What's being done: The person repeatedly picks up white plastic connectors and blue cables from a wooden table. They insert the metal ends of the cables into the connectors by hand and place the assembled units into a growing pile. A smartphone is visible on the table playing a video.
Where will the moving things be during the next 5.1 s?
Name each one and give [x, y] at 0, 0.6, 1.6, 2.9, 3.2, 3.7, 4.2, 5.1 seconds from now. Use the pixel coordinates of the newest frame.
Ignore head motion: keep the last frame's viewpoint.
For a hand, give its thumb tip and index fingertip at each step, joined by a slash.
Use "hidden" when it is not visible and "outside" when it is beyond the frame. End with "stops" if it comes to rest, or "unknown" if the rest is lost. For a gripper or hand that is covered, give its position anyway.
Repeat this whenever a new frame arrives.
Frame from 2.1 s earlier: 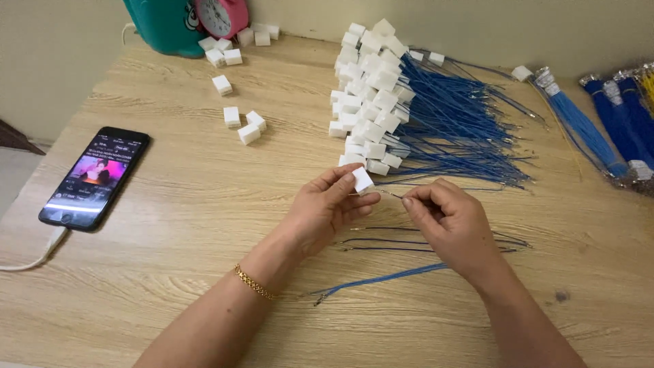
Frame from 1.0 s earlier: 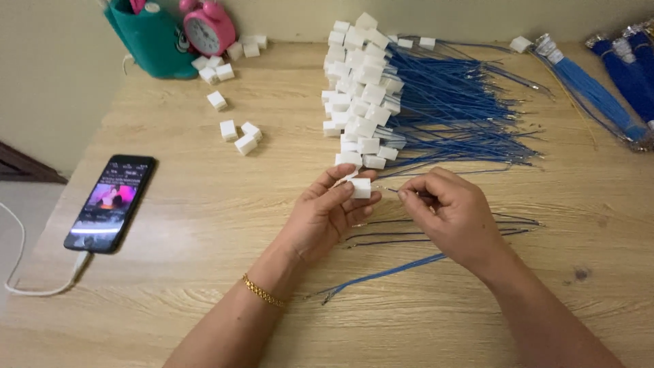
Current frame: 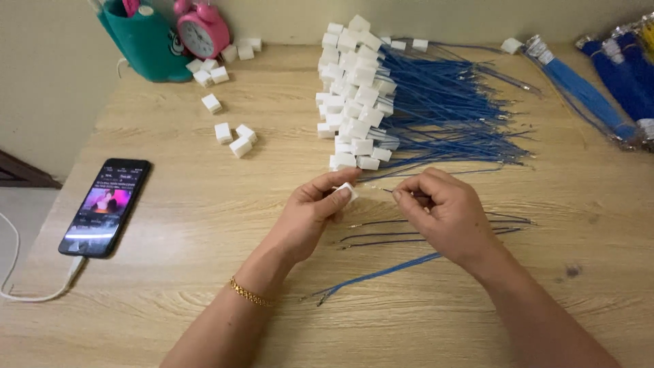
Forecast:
white plastic connector: [346, 191] [354, 187] [362, 194] [370, 203] [370, 203] [373, 206] [371, 206] [350, 185]
dark blue cable: [450, 202] [441, 205] [449, 206] [447, 220] [446, 218] [446, 220] [444, 220] [429, 195]
left hand: [349, 193]/[352, 175] [347, 185]/[349, 174] [355, 192]/[363, 179] [365, 204]/[374, 191] [363, 205]/[372, 191] [369, 208]/[375, 192] [370, 205]/[375, 188] [345, 185]/[348, 171]
right hand: [400, 194]/[397, 196] [394, 195]/[392, 200] [397, 195]/[398, 201] [397, 198]/[397, 205] [399, 199]/[398, 205] [396, 201]/[396, 207] [388, 203]/[392, 209] [378, 227]/[375, 221]

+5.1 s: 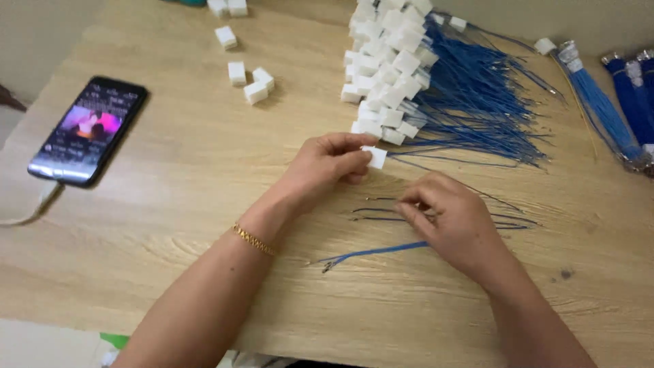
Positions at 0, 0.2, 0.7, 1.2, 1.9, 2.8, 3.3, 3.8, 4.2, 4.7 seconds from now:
dark blue cable: [457, 182] [453, 179] [453, 181] [455, 183] [453, 151] [458, 161] [460, 169] [459, 162] [459, 163] [464, 164]
light blue cable: [409, 245] [409, 245] [407, 241] [415, 237] [466, 184] [478, 195] [478, 197] [467, 188] [473, 191] [476, 195]
left hand: [370, 156]/[373, 142] [368, 156]/[373, 142] [368, 157]/[373, 144] [366, 159]/[370, 146] [370, 168]/[381, 156] [366, 154]/[371, 140] [369, 155]/[375, 146] [374, 159]/[379, 149] stops
right hand: [400, 205]/[398, 198] [369, 257]/[367, 250] [366, 241]/[372, 241] [366, 240]/[377, 240] [427, 168]/[423, 168] [422, 168]/[421, 171] [420, 169]/[416, 169] [409, 163]/[409, 166] [410, 166]/[410, 172] [417, 165]/[425, 144]

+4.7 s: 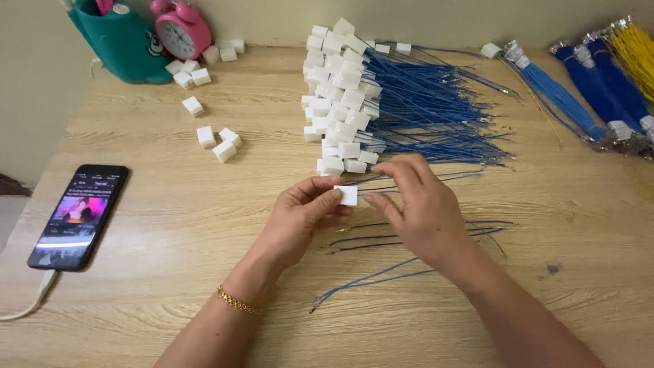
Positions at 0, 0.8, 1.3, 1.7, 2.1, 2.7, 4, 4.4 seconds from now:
white plastic connector: [346, 195] [346, 57] hidden hidden hidden hidden hidden hidden
white plastic connector: [224, 151] [224, 151] [224, 151] [224, 151] [224, 151] hidden [341, 199] [338, 197]
dark blue cable: [419, 182] [413, 80] hidden hidden hidden hidden hidden hidden
dark blue cable: [386, 224] [386, 224] [426, 225] [422, 217] [440, 219] [448, 203] [433, 208] [430, 214]
light blue cable: [439, 208] [413, 87] hidden hidden hidden hidden hidden hidden
left hand: [341, 192]/[343, 183] [356, 58]/[343, 48] [292, 180]/[298, 165] [342, 218]/[344, 213] [319, 195]/[319, 180] [241, 155]/[247, 142] [331, 197]/[346, 179] [333, 192]/[339, 174]
right hand: [371, 193]/[375, 172] [429, 129]/[428, 111] [364, 227]/[373, 225] [368, 213]/[376, 216] [377, 207]/[373, 206] [399, 197]/[391, 189] [392, 198]/[386, 196] [384, 209]/[381, 208]

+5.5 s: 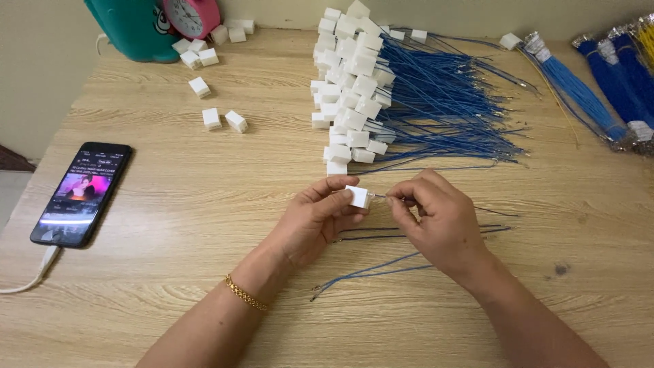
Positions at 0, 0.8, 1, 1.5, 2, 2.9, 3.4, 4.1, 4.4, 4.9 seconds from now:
white plastic connector: [358, 197] [360, 201] [361, 203] [332, 185] [325, 188] [346, 190] [343, 182] [339, 181] [341, 182] [348, 188]
dark blue cable: [445, 204] [438, 205] [436, 204] [417, 195] [409, 198] [435, 192] [430, 189] [424, 182] [426, 179] [424, 171]
light blue cable: [404, 259] [404, 259] [404, 259] [394, 256] [399, 251] [417, 206] [425, 197] [436, 200] [439, 203] [442, 205]
left hand: [351, 193]/[357, 180] [357, 199]/[361, 186] [358, 198]/[361, 186] [334, 180]/[336, 167] [335, 181]/[339, 169] [344, 183]/[349, 175] [338, 178]/[349, 169] [335, 180]/[344, 166] [336, 181]/[343, 167] [342, 187]/[349, 173]
right hand: [392, 196]/[390, 198] [384, 200]/[384, 202] [380, 198]/[382, 200] [351, 277]/[352, 273] [354, 259]/[356, 255] [366, 183]/[363, 182] [370, 180]/[368, 179] [373, 181]/[374, 185] [368, 184]/[371, 190] [366, 185]/[367, 191]

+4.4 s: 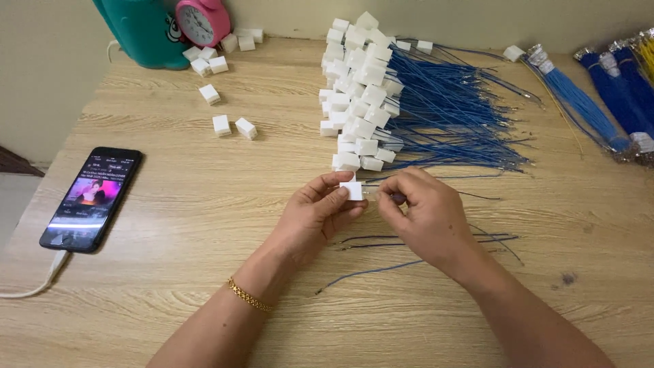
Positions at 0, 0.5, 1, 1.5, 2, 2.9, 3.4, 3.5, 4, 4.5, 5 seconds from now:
white plastic connector: [352, 191] [358, 197] [354, 178] [390, 61] [403, 73] stops
white plastic connector: [245, 128] [245, 128] [245, 128] [245, 128] [274, 143] [345, 179] [356, 187] [356, 190] [356, 185] [358, 187] [361, 192]
dark blue cable: [434, 188] [432, 181] [430, 176] [458, 80] hidden hidden hidden hidden hidden hidden hidden
dark blue cable: [399, 236] [399, 236] [399, 236] [399, 236] [399, 236] [442, 211] [438, 194] [434, 194] [439, 197] [447, 198] [450, 196]
light blue cable: [450, 213] [452, 215] [430, 181] [458, 85] hidden hidden hidden hidden hidden hidden hidden
left hand: [346, 189]/[352, 176] [351, 195]/[357, 182] [346, 177]/[351, 164] [387, 56]/[383, 46] [267, 105]/[260, 87] [342, 177]/[345, 159] [351, 192]/[355, 167] [353, 193]/[358, 168] [354, 189]/[358, 165] [351, 186]/[359, 169] [354, 189]/[361, 175]
right hand: [378, 193]/[381, 199] [376, 194]/[376, 200] [408, 174]/[402, 174] [469, 99]/[470, 97] [405, 211]/[399, 206] [396, 191]/[395, 188] [405, 177]/[403, 180] [399, 180]/[397, 183] [401, 180]/[399, 182] [397, 187]/[398, 184] [393, 189]/[394, 189]

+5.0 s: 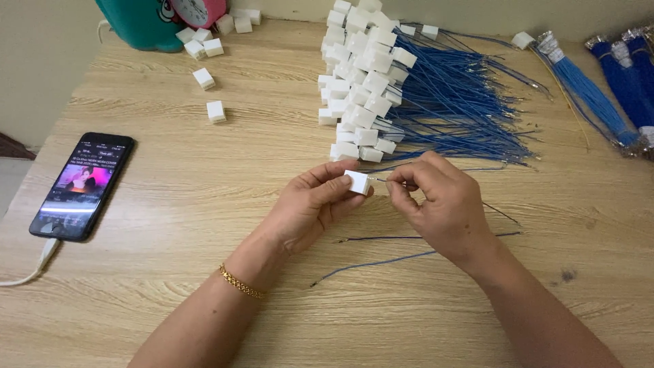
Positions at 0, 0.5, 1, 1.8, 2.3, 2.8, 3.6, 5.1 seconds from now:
light blue cable: [407, 257] [407, 257] [407, 257] [407, 257] [407, 257] [407, 257] [407, 257] [445, 198]
left hand: [350, 180]/[358, 165] [353, 184]/[359, 172] [353, 184]/[359, 173] [355, 184]/[358, 170] [358, 185]/[363, 172] [361, 187]/[364, 172] [358, 187]/[363, 174] [350, 181]/[356, 169]
right hand: [390, 180]/[391, 181] [387, 179]/[387, 186] [381, 185]/[383, 191] [380, 187]/[379, 192] [381, 189]/[379, 191] [380, 188]/[381, 193] [382, 187]/[379, 191] [391, 187]/[391, 187]

